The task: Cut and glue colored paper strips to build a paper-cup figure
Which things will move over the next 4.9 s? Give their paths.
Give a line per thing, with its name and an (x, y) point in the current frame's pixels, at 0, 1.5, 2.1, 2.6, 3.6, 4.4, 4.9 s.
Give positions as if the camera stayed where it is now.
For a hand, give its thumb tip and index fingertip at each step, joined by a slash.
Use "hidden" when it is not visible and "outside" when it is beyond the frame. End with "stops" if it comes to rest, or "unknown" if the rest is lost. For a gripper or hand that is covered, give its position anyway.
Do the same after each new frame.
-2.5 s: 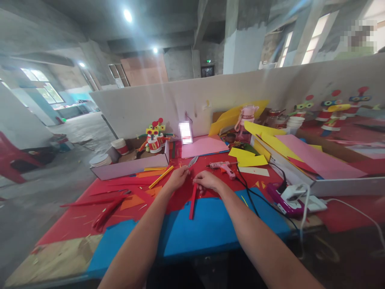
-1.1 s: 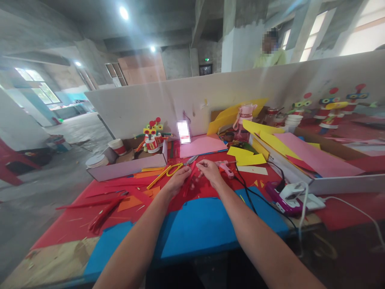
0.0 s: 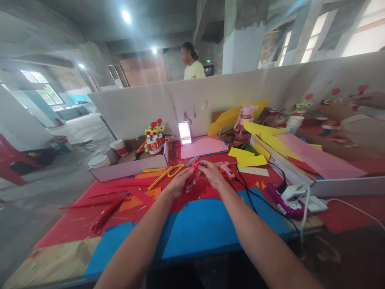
red paper strip: (194, 170) (174, 193) (161, 198) (161, 198) (161, 198) hidden hidden
yellow paper strip: (160, 177) (160, 177) (160, 177) (160, 177) (158, 170) (202, 177) (203, 198)
left hand: (195, 169)/(197, 175) (186, 172)/(186, 177) (167, 168)/(165, 172) (163, 159)/(163, 159) (166, 176)/(167, 175) (194, 180)/(194, 182) (206, 209)/(204, 212)
right hand: (195, 165)/(197, 166) (197, 164)/(198, 168) (196, 169)/(196, 173) (196, 169)/(196, 173) (195, 171)/(195, 175) (206, 159)/(205, 163) (206, 159)/(205, 164)

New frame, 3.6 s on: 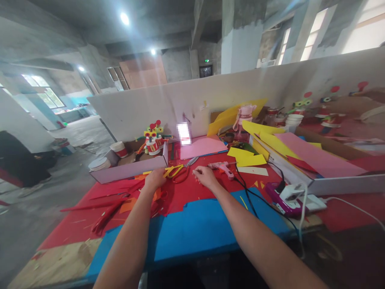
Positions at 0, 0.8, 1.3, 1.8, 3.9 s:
yellow paper strip: (158, 171) (201, 178) (201, 199) hidden (158, 177)
left hand: (165, 177)/(166, 176) (193, 181)/(194, 183) (204, 210)/(203, 213) unknown
right hand: (194, 172)/(194, 176) (205, 160)/(204, 164) (205, 160)/(204, 165) (202, 162)/(201, 166) outside

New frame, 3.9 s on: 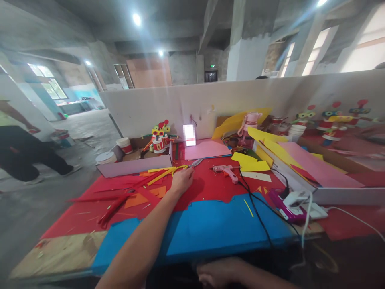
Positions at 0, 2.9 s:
left hand: (193, 172)/(193, 175) (195, 155)/(195, 157)
right hand: outside (210, 155)/(212, 154)

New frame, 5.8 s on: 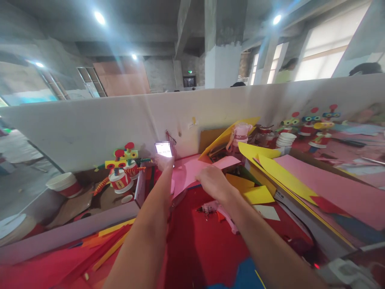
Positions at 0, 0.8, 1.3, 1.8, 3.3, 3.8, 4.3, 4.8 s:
pink paper sheet: (199, 171) (190, 204) (182, 233) outside outside outside outside outside
yellow-handled scissors: (174, 204) hidden hidden (173, 212) (180, 204) stops
orange paper piece: outside outside outside outside outside (92, 250) (100, 246) (100, 246)
smartphone with lit screen: (164, 153) (166, 158) (167, 161) stops
right hand: (201, 179)/(199, 182) (204, 203)/(202, 212) (211, 236)/(194, 233) outside outside outside outside outside/(215, 244)

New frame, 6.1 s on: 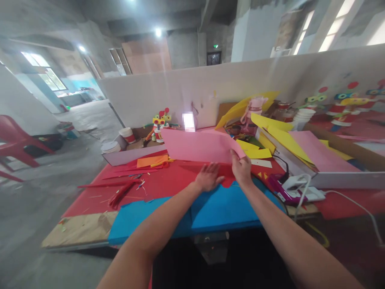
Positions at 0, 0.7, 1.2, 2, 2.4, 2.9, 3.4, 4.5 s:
pink paper sheet: (202, 146) (200, 177) (199, 180) (199, 177) stops
left hand: (221, 178)/(218, 167) (168, 191)/(172, 175) (172, 191)/(176, 191) (172, 176)/(170, 183) (173, 175)/(170, 183) stops
right hand: (233, 151)/(229, 150) (226, 180)/(222, 182) (228, 182)/(227, 185) (226, 172)/(227, 172) (227, 173)/(228, 176) (228, 174)/(230, 177) (228, 173)/(229, 177) (226, 173)/(221, 163)

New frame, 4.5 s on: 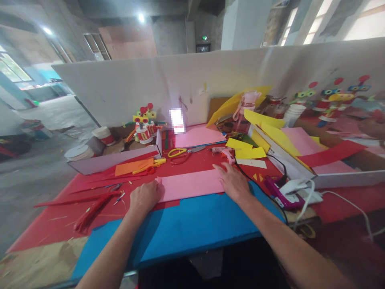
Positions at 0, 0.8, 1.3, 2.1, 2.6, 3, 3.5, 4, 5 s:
left hand: (160, 183)/(156, 190) (160, 183)/(156, 190) (154, 183)/(153, 181) (163, 197)/(162, 182) (170, 195)/(174, 192) (178, 198)/(179, 186) (170, 205)/(171, 189) (208, 196)/(209, 184) (163, 200)/(161, 189)
right hand: (220, 178)/(213, 167) (195, 183)/(187, 182) (186, 194)/(181, 183) (192, 193)/(189, 178) (193, 180)/(190, 168) (175, 204)/(176, 182) (207, 203)/(203, 183) (219, 204)/(214, 184) (194, 196)/(196, 176)

